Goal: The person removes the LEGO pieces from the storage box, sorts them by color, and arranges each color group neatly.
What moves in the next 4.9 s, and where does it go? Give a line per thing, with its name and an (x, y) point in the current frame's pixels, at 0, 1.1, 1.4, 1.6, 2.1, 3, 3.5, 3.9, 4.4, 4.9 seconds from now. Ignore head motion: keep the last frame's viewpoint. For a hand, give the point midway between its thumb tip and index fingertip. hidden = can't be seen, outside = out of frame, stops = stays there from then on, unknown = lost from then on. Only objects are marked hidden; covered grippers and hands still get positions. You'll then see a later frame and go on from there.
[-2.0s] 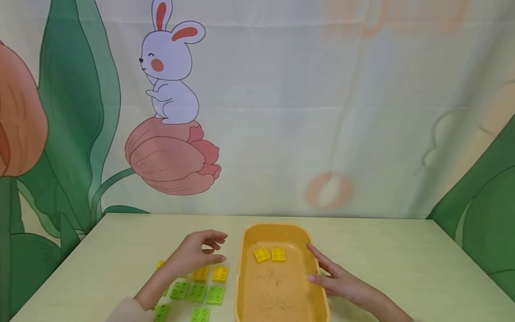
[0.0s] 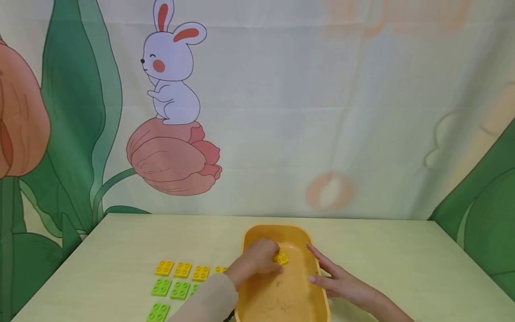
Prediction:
yellow square LEGO brick: (281, 258) (257, 234) (235, 241) (225, 247) (216, 254) stops
left hand: (279, 255) (257, 231) (237, 236) (228, 241) (219, 247) (218, 246) (217, 245) (216, 243) (230, 240) (260, 240)

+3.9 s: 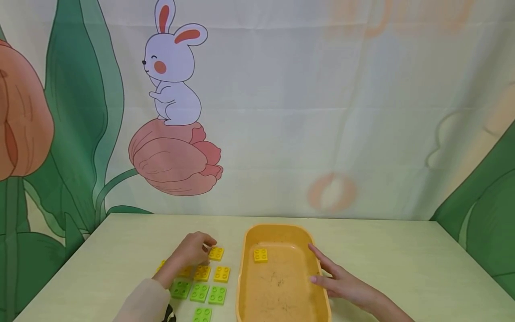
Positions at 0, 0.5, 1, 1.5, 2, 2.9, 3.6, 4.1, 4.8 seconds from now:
yellow square LEGO brick: (261, 255) (261, 255) (261, 255) hidden hidden (271, 263) (228, 254) (191, 252) (183, 252)
left hand: (217, 243) (231, 240) (261, 240) (269, 243) (265, 250) (266, 257) (235, 247) (201, 245) (191, 245)

